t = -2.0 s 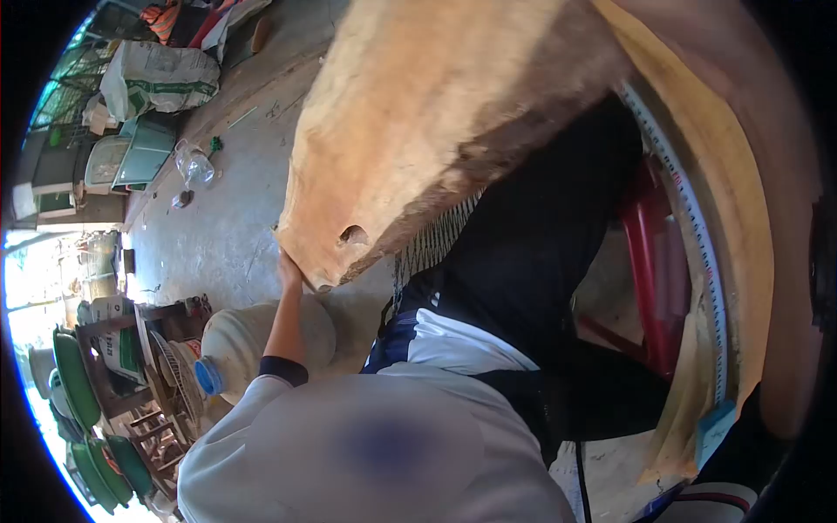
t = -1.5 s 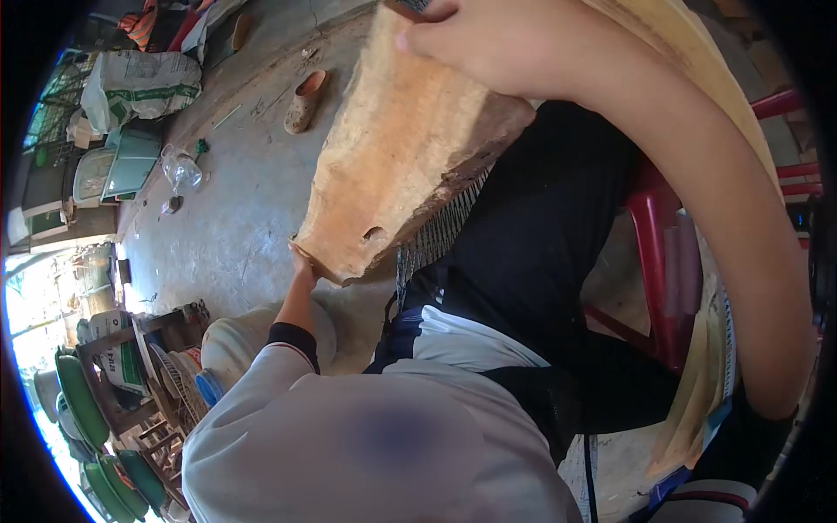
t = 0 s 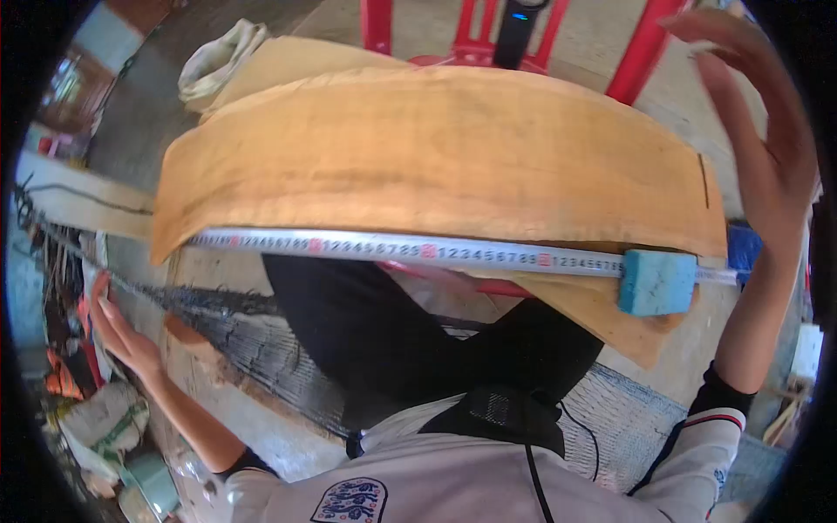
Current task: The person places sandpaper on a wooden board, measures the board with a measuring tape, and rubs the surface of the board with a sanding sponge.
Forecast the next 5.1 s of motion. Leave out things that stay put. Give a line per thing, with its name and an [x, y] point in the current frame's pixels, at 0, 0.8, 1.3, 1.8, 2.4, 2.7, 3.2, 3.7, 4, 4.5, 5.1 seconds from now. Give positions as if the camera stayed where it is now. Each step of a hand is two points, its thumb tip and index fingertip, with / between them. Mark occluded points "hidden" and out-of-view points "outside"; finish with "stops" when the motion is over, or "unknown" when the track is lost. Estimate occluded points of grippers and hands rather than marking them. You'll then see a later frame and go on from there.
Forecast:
blue sanding sponge: [658, 282] [674, 296] [697, 198] [674, 137] [653, 116] [652, 168] [651, 180] [642, 154] [639, 174] [689, 163] [698, 184]
left hand: [101, 302]/[101, 274] [444, 285]/[479, 219] [600, 265]/[623, 150] [572, 256]/[583, 133] unknown
right hand: [718, 87]/[706, 60] [642, 323]/[680, 274] [674, 217]/[692, 157] [661, 151]/[659, 99] [632, 140]/[630, 84] [628, 192]/[619, 127] [624, 215]/[618, 143] [619, 194]/[618, 120] [616, 212]/[612, 141] [675, 188]/[683, 135] [679, 206]/[694, 159]

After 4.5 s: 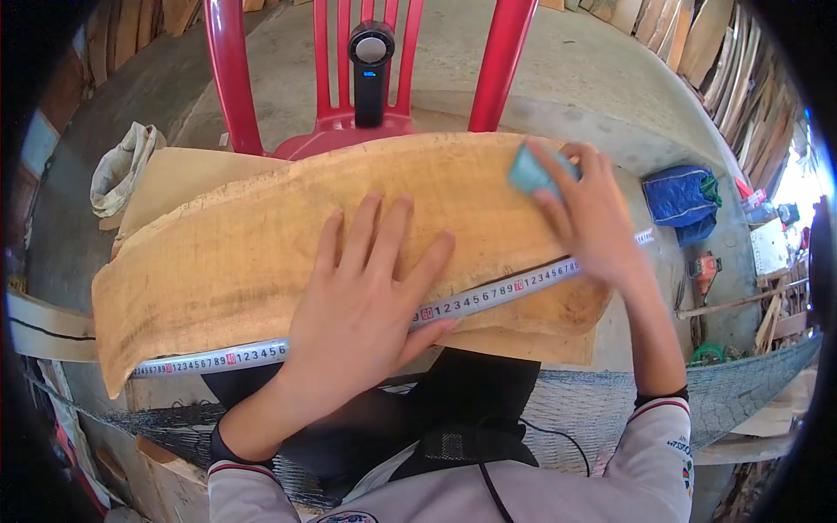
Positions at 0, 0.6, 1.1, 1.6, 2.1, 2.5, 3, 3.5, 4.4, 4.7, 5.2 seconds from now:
blue sanding sponge: [543, 171] [552, 189] [557, 204] [576, 169] [558, 150] [549, 152] [520, 175] [445, 199] [428, 215] [473, 143] [439, 197]
left hand: [441, 321]/[443, 237] [436, 317]/[452, 237] [435, 315]/[453, 235] [434, 317]/[453, 237] [438, 319]/[454, 238] [443, 318]/[453, 237] [438, 318]/[421, 209] [431, 317]/[428, 191] [433, 314]/[433, 191] [436, 313]/[429, 189] [429, 314]/[427, 182]
right hand: [544, 195]/[538, 141] [550, 212]/[554, 160] [557, 221]/[564, 171] [573, 187]/[573, 141] [555, 170]/[556, 122] [543, 175]/[545, 124] [508, 200]/[509, 148] [435, 237]/[420, 171] [430, 256]/[406, 207] [466, 169]/[454, 126] [439, 231]/[419, 179]

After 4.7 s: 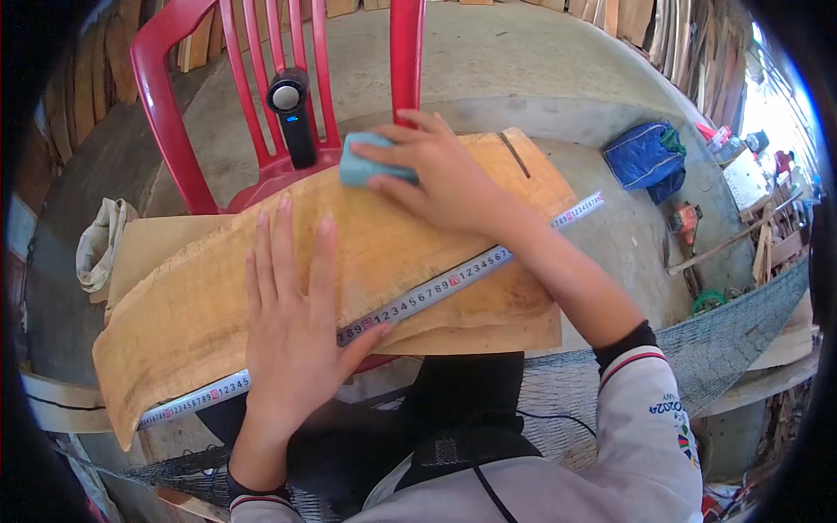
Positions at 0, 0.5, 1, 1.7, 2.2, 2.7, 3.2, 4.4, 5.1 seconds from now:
blue sanding sponge: [379, 161] [350, 219] [363, 278] [442, 224] [464, 195] [411, 245] [447, 231] [496, 160] [448, 163]
left hand: [374, 324]/[327, 216] [369, 326]/[312, 212] [368, 328]/[307, 218] [367, 329]/[320, 218] [363, 327]/[318, 212] [364, 327]/[323, 213] [357, 330]/[324, 217] [360, 329]/[329, 220] [366, 328]/[334, 217]
right hand: [377, 186]/[358, 151] [358, 249]/[328, 208] [372, 314]/[333, 269] [448, 246]/[438, 196] [449, 209]/[448, 167] [412, 281]/[386, 242] [450, 260]/[438, 215] [493, 176]/[490, 142] [447, 182]/[435, 142]

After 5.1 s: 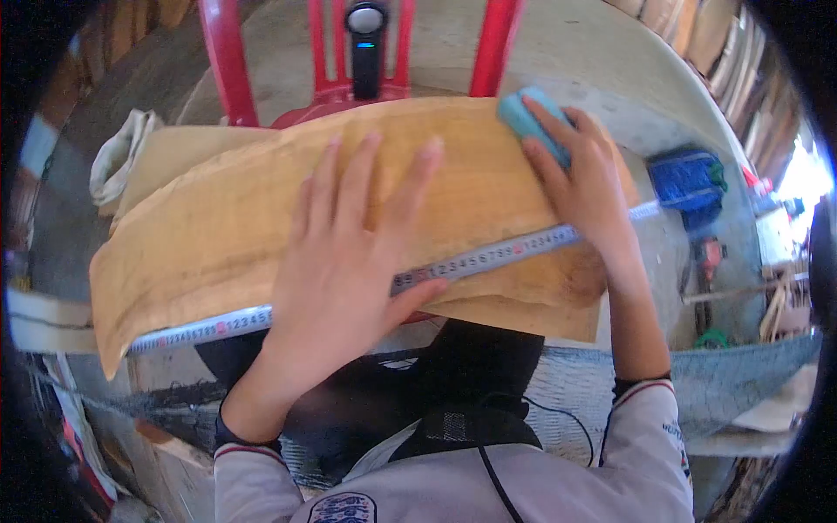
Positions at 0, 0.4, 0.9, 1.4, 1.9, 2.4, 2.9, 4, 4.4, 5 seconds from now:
blue sanding sponge: [536, 126] [468, 108] [385, 188] [257, 141] [222, 175] [150, 237] [161, 253] [178, 256] [111, 265] [198, 227]
left hand: [417, 279]/[422, 144] [430, 281]/[433, 146] [393, 247]/[390, 159] [294, 184]/[279, 134] [254, 208]/[227, 165] [171, 251]/[147, 220] [182, 276]/[156, 237] [202, 283]/[176, 242] [122, 273]/[105, 257] [227, 256]/[202, 213]
right hand: [531, 144]/[527, 101] [474, 136]/[454, 81] [406, 117]/[369, 77] [364, 91]/[353, 87] [356, 110]/[352, 105] [367, 108]/[352, 104] [364, 111]/[349, 102] [367, 119]/[349, 106] stops

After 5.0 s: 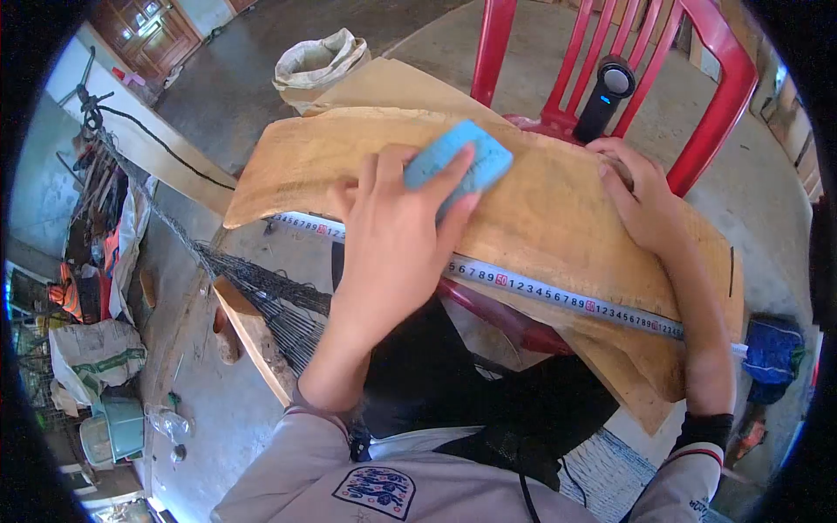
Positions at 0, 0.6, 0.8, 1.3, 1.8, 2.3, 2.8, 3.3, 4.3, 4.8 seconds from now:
blue sanding sponge: [456, 165] [486, 175] [282, 163] [326, 129] [461, 134] [462, 147] [491, 195] [483, 179] [410, 134] [345, 135]
left hand: [472, 204]/[464, 157] [492, 217]/[484, 166] [297, 169]/[279, 148] [333, 143]/[322, 123] [469, 172]/[457, 130] [468, 190]/[457, 142] [504, 245]/[492, 187] [499, 228]/[480, 175] [426, 172]/[403, 130] [363, 165]/[343, 134]

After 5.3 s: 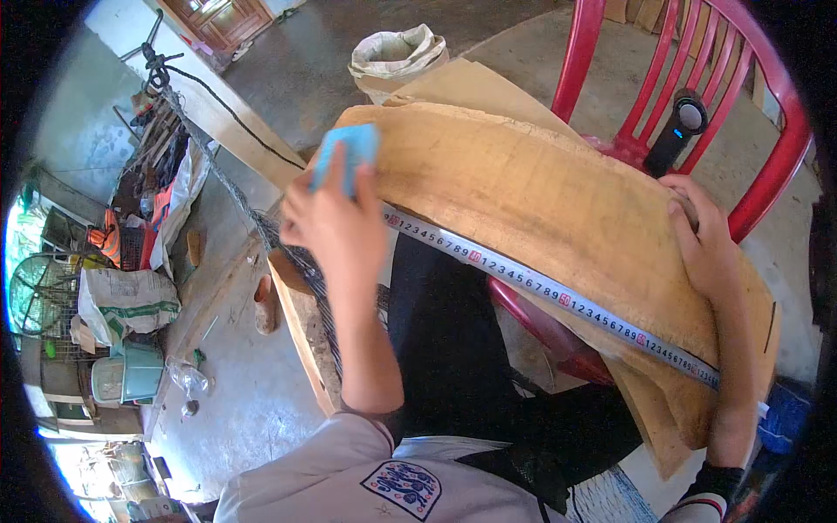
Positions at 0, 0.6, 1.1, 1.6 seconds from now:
blue sanding sponge: [345, 160] [410, 135] [400, 127] [467, 141]
left hand: [363, 171]/[337, 148] [426, 157]/[402, 128] [424, 139]/[397, 115] [475, 170]/[459, 132]
right hand: [673, 204]/[666, 186] [673, 204]/[665, 186] [675, 206]/[668, 183] [693, 191]/[681, 180]

